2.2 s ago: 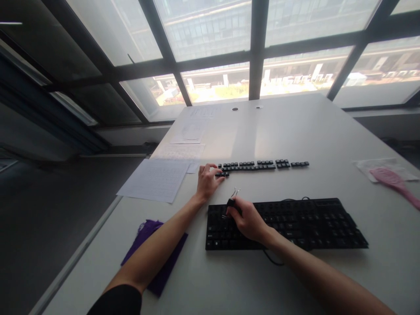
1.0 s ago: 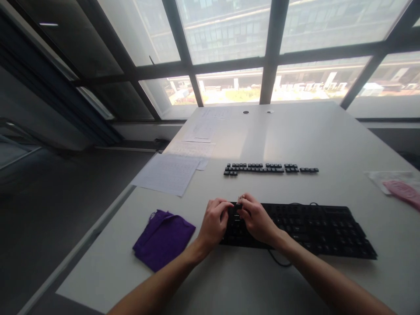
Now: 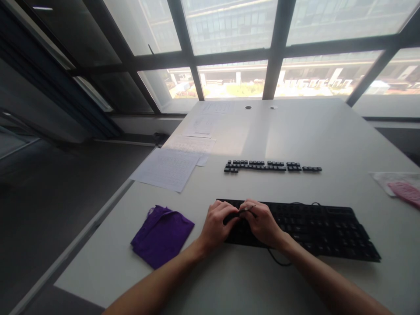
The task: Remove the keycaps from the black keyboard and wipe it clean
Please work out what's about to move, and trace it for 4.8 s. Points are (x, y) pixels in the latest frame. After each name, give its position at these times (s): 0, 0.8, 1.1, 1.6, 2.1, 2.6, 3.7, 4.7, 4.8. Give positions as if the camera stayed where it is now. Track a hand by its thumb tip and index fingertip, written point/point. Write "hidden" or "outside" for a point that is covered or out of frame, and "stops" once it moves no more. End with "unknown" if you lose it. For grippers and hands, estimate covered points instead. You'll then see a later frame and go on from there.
black wire keycap puller: (243, 211) (247, 200) (248, 198) (247, 200) (247, 199) (262, 194) (245, 215) (253, 200) (254, 199)
black keycap: hidden (238, 215) (239, 177) (241, 173) stops
left hand: (238, 217)/(239, 214) (237, 214)/(239, 212) (241, 180)/(240, 179) (244, 175)/(243, 173) (242, 173)/(241, 171) (239, 194)/(245, 194) (245, 219)/(244, 218) (244, 216)/(248, 212) (244, 217)/(247, 214)
right hand: (243, 210)/(240, 217) (245, 205)/(244, 209) (246, 204)/(245, 208) (245, 205)/(245, 210) (245, 206)/(245, 210) (258, 197)/(255, 198) (250, 216)/(244, 223) (252, 206)/(251, 209) (252, 205)/(251, 209)

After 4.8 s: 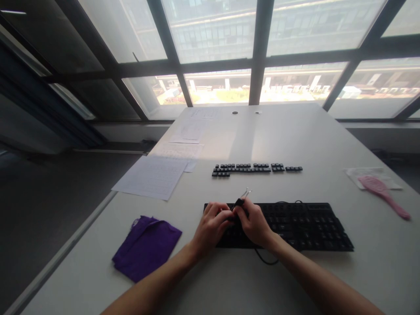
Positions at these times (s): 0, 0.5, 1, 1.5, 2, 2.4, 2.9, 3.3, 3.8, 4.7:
black wire keycap puller: (240, 202) (240, 202) (239, 202) (239, 202) (245, 200) (236, 207) (237, 219) (242, 213) (245, 208) (249, 200)
black keycap: (232, 218) (233, 178) (233, 176) stops
left hand: (230, 221)/(233, 217) (235, 181)/(234, 179) (235, 178)/(234, 177) (234, 177)/(233, 175) (223, 188)/(228, 188) (225, 210)/(232, 211) (231, 224)/(238, 220) (238, 223)/(239, 217) (238, 220)/(239, 215) (241, 184)/(240, 182)
right hand: (237, 208)/(237, 212) (238, 207)/(237, 211) (237, 208)/(236, 211) (237, 209)/(236, 212) (242, 203)/(240, 206) (239, 210)/(237, 216) (241, 218)/(238, 227) (240, 215)/(237, 220) (243, 211)/(241, 214) (246, 205)/(245, 207)

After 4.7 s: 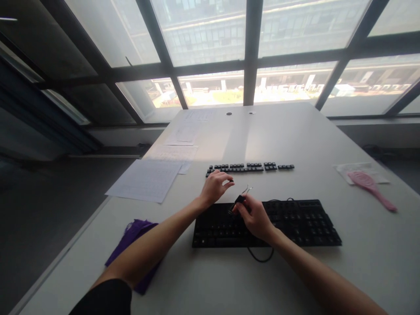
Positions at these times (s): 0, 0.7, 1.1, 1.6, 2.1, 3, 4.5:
black wire keycap puller: (240, 199) (239, 200) (238, 200) (246, 198) (236, 207) (244, 206) (242, 202)
left hand: (234, 184)/(232, 182) (232, 178)/(230, 177) (232, 177)/(229, 175) (228, 201)/(234, 200) (227, 212)/(234, 211) (237, 219)/(238, 214) (238, 180)/(237, 178)
right hand: (238, 204)/(237, 207) (237, 206)/(236, 208) (237, 206)/(236, 209) (243, 203)/(242, 206) (238, 211)/(236, 216) (242, 210)/(239, 215) (241, 207)/(240, 210)

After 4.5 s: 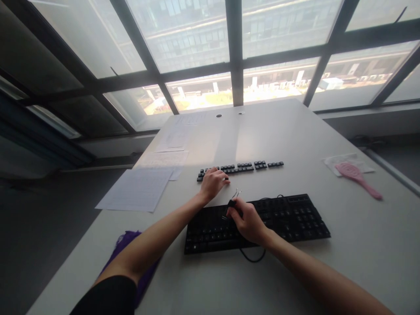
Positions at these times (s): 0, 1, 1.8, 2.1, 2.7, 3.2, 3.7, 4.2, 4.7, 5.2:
black wire keycap puller: (232, 204) (239, 199) (235, 201) (235, 201) (236, 201) (233, 205) (223, 221) (229, 213) (234, 208) (230, 212)
left hand: (229, 182)/(228, 180) (220, 179)/(220, 178) (225, 182)/(228, 184) (225, 181)/(228, 185) (223, 182)/(227, 183) (222, 216)/(227, 215) (223, 228)/(226, 222) (227, 222)/(228, 220) (228, 220)/(228, 214) (229, 224)/(226, 215)
right hand: (230, 209)/(230, 212) (235, 203)/(234, 205) (232, 206)/(232, 208) (233, 206)/(232, 208) (233, 205)/(233, 209) (233, 210)/(233, 213) (229, 221)/(224, 228) (231, 215)/(227, 221) (233, 211)/(230, 213) (230, 214)/(227, 217)

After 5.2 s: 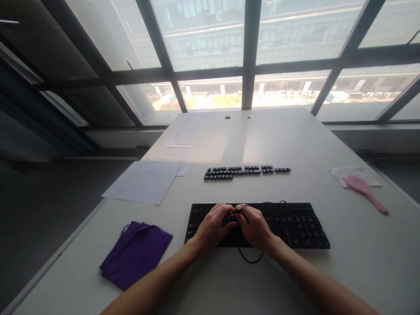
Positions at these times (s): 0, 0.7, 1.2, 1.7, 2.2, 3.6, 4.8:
black wire keycap puller: (238, 211) (245, 201) (243, 201) (243, 201) (242, 202) (239, 207) (250, 211)
black keycap: hidden (226, 196) (238, 184) (236, 177) stops
left hand: (236, 223)/(233, 214) (229, 199)/(229, 196) (239, 186)/(239, 186) (237, 180)/(237, 179) (235, 178)/(235, 177) (230, 213)/(236, 216) (242, 220)/(243, 215)
right hand: (238, 213)/(234, 216) (243, 204)/(242, 207) (241, 206)/(240, 209) (241, 206)/(239, 209) (240, 207)/(239, 209) (242, 212)/(242, 217) (247, 212)/(243, 215)

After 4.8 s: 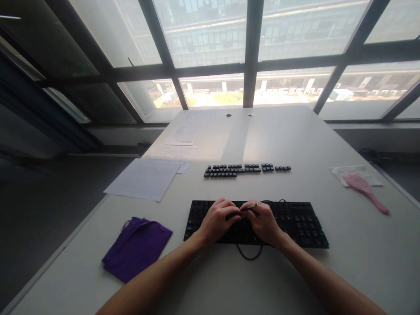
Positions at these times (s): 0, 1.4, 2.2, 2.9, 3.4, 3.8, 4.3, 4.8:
black wire keycap puller: (249, 209) (251, 199) (255, 199) (248, 204) (244, 214) (253, 207) (254, 202) (256, 198)
black keycap: hidden hidden hidden hidden hidden hidden (244, 216) (246, 177)
left hand: (240, 217)/(242, 213) (241, 178)/(240, 176) (238, 193)/(241, 193) (237, 211)/(242, 212) (242, 222)/(245, 217) (243, 218)/(246, 213) (244, 217)/(247, 215) (248, 180)/(247, 179)
right hand: (246, 209)/(241, 213) (247, 203)/(246, 208) (250, 203)/(249, 204) (248, 209)/(246, 212) (248, 215)/(244, 222) (251, 208)/(249, 214) (250, 206)/(251, 211) (252, 202)/(252, 207)

